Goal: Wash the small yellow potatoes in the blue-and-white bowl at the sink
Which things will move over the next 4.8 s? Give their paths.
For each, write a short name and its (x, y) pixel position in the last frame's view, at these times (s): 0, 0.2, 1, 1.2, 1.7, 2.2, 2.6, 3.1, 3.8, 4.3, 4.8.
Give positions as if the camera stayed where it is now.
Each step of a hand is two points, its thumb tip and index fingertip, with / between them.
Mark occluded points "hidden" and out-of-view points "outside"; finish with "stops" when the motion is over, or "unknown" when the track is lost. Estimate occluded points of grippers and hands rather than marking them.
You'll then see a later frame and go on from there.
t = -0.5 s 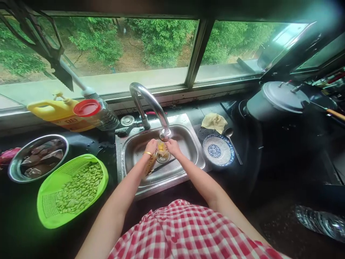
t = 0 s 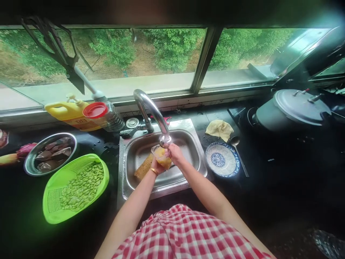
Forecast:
small yellow potatoes: (163, 158) (166, 153) (164, 156) (166, 154) (161, 157) (155, 162) (155, 162) (156, 163) (175, 163) (209, 152) (230, 156)
clear plastic bag: (161, 155) (166, 153) (163, 154) (166, 154) (163, 156) (157, 162) (158, 163) (160, 164) (181, 164) (217, 154) (236, 158)
left hand: (160, 151)/(167, 152) (163, 149)/(165, 147) (160, 147)/(165, 149) (158, 150)/(160, 149) (152, 152)/(161, 153) (153, 156)/(148, 155) (154, 156)/(146, 153) (156, 155)/(148, 153) (174, 155)/(168, 155) (212, 142)/(206, 141) (235, 145)/(231, 143)
right hand: (166, 143)/(168, 148) (172, 142)/(168, 142) (165, 143)/(161, 143) (171, 140)/(165, 140) (170, 144)/(169, 142) (166, 151)/(162, 153) (167, 153)/(160, 156) (168, 154)/(158, 157) (185, 154)/(177, 155) (217, 147)/(211, 145) (230, 152)/(230, 149)

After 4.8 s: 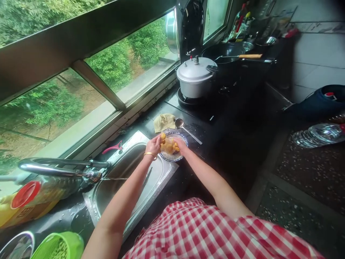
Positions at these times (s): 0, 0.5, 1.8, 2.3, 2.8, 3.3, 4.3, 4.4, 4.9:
blue-and-white bowl: (172, 145) (172, 145) (172, 145) (172, 145) (173, 149) (135, 178) (141, 176) (141, 175) (134, 176)
small yellow potatoes: (169, 145) (171, 148) (172, 149) (172, 149) (170, 151) (131, 180) (133, 176) (133, 176) (126, 179)
clear plastic bag: (169, 145) (170, 144) (166, 139) (143, 130) (131, 142) stops
left hand: (161, 137)/(162, 136) (165, 137)/(167, 135) (154, 133)/(157, 135) (118, 129)/(121, 128) (120, 155)/(119, 153) (127, 183)/(125, 176) (130, 178)/(132, 173) (130, 180)/(131, 173) (131, 180)/(130, 176)
right hand: (173, 140)/(172, 138) (167, 135)/(166, 134) (168, 125)/(170, 126) (185, 137)/(186, 133) (180, 151)/(180, 150) (141, 178)/(141, 174) (143, 175)/(144, 172) (145, 175)/(145, 173) (128, 177)/(128, 183)

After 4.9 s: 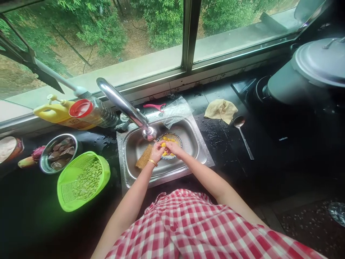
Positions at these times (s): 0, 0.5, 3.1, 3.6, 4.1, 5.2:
blue-and-white bowl: (170, 145) (170, 145) (167, 143) (169, 145) (172, 136) (163, 139)
small yellow potatoes: (168, 146) (166, 148) (167, 141) (171, 142) (159, 145) (157, 141)
left hand: (165, 147)/(165, 142) (165, 148)/(164, 144) (163, 142)/(163, 137) (176, 144)/(173, 136) unknown
right hand: (164, 143)/(162, 148) (163, 144)/(160, 148) (173, 145)/(173, 142) (176, 139)/(180, 139) (169, 139)/(177, 130) (173, 141)/(171, 140)

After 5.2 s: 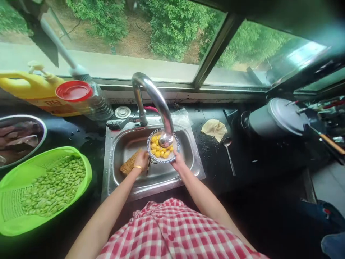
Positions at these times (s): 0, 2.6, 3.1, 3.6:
blue-and-white bowl: (163, 146) hidden hidden (178, 163)
small yellow potatoes: (160, 147) hidden hidden (182, 164)

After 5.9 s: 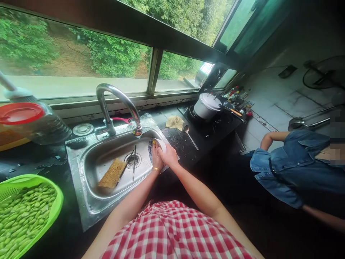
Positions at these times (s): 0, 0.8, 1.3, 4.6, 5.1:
blue-and-white bowl: (157, 152) (182, 146) stops
small yellow potatoes: (155, 145) (182, 146) (185, 146) (185, 143) (185, 143)
pale yellow dishcloth: (175, 123) (175, 123) (175, 123) (174, 120) (173, 110)
left hand: (161, 150)/(157, 142) (151, 144)/(150, 146) (146, 153)/(145, 150) (183, 118)/(178, 118) (177, 107)/(173, 107)
right hand: (159, 148)/(164, 147) (195, 148)/(191, 149) (194, 149)/(197, 145) unknown

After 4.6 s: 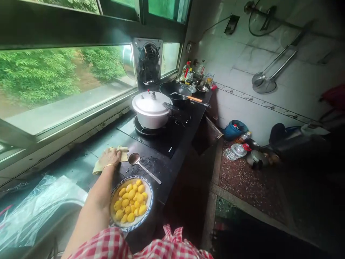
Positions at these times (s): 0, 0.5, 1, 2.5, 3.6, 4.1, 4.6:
blue-and-white bowl: (132, 203) (132, 203) (132, 203) (160, 202) (118, 191) stops
small yellow potatoes: (130, 201) (130, 201) (130, 201) (159, 206) (115, 194) stops
pale yellow dishcloth: (111, 159) (105, 141) (109, 174) outside hidden outside outside
left hand: (122, 150)/(118, 151) (106, 138)/(104, 138) (110, 178)/(120, 171) outside unknown

